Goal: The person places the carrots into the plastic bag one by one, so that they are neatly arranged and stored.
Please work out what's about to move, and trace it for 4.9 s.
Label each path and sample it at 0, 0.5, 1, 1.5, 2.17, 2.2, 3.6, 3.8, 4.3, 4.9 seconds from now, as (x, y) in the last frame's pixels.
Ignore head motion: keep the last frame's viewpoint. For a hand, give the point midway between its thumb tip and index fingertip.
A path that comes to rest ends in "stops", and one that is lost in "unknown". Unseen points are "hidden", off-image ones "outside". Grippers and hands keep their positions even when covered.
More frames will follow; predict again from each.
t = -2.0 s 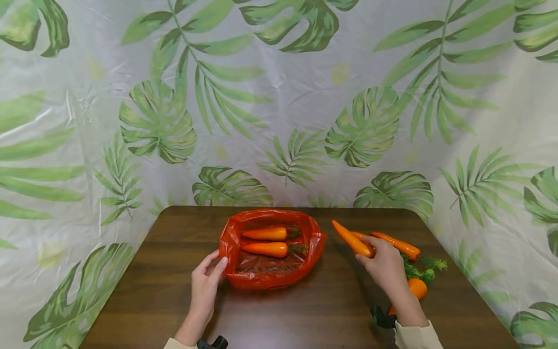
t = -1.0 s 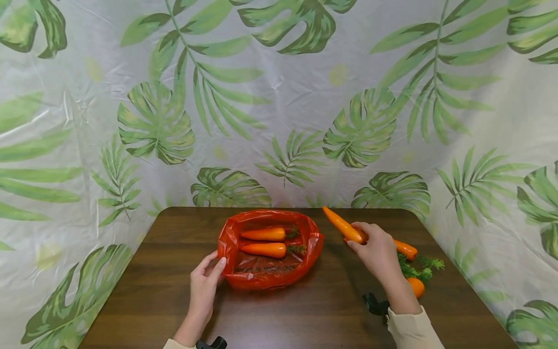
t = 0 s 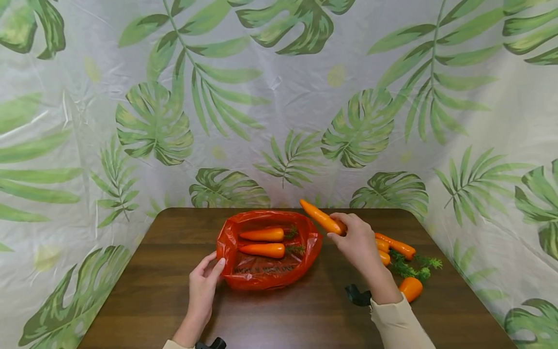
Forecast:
orange carrot with green top: (322, 218) (304, 221) (290, 222) (274, 227) (264, 237) (263, 237) (262, 255) stops
right hand: (331, 225) (315, 227) (301, 228) (287, 231) (277, 237) (276, 238) (274, 254) (276, 251) (277, 249) (280, 247)

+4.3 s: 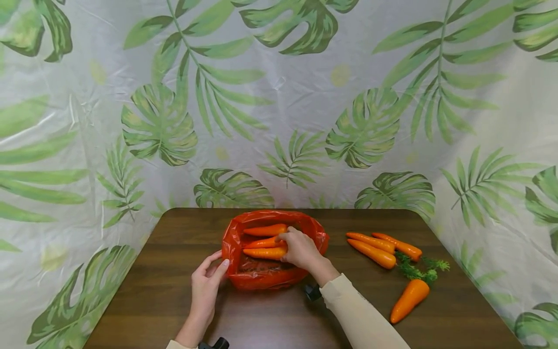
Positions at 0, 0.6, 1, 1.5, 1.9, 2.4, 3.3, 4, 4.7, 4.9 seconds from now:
right hand: (281, 250) (283, 248) (283, 245) (289, 242) (303, 241) (318, 246) (356, 261) (390, 279) (410, 288) (411, 290)

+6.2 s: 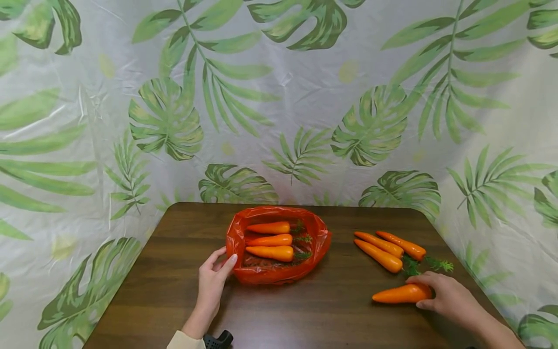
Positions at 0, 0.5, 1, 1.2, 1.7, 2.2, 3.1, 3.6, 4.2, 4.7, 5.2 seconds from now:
thick orange carrot with green top: (405, 294) (404, 280) (398, 265) (394, 263) (378, 253) (359, 244) (321, 226) (305, 222) (285, 222) (271, 223) (267, 227)
right hand: (412, 292) (413, 279) (408, 265) (403, 262) (388, 254) (369, 246) (333, 228) (317, 222) (298, 222) (285, 221) (279, 226)

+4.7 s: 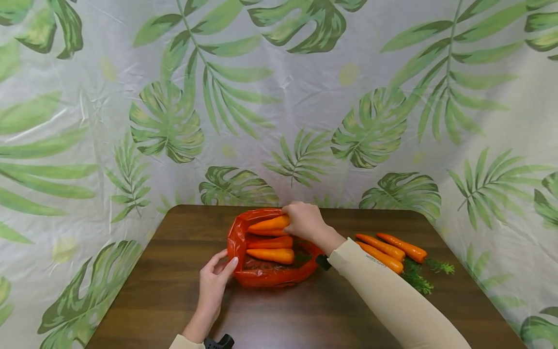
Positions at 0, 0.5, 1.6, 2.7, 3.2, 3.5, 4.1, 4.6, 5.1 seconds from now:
right hand: (285, 223) (279, 228) (282, 230) (299, 221) (323, 224) (337, 228) (363, 235) (379, 245) (385, 251)

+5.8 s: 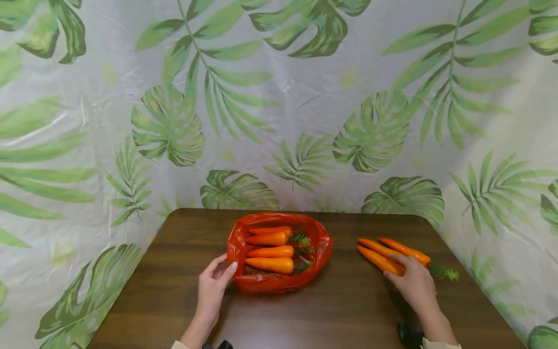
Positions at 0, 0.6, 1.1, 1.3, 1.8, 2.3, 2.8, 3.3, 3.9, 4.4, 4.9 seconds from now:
orange carrot with green top: (382, 263) (378, 262) (380, 261) (379, 261) (379, 256) (377, 249) (373, 242) (366, 238) (347, 227) (334, 223) (322, 225)
right hand: (386, 260) (389, 269) (390, 267) (389, 266) (387, 264) (385, 261) (386, 257) (385, 252) (377, 241) (366, 235) (352, 230)

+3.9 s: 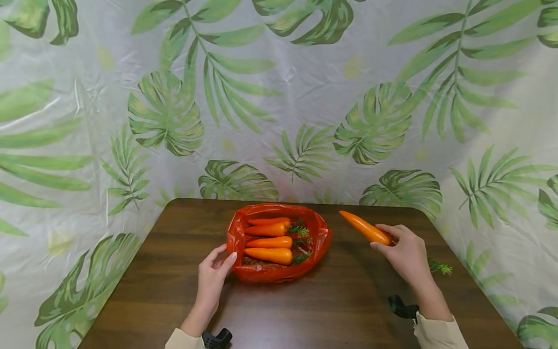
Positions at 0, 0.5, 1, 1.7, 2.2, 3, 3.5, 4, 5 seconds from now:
orange carrot with green top: (366, 229) (355, 223) (341, 218) (319, 218) (298, 221) (272, 231) (268, 241) (267, 243) (267, 247)
right hand: (376, 234) (365, 228) (352, 223) (330, 222) (310, 224) (284, 232) (279, 238) (276, 241) (280, 237)

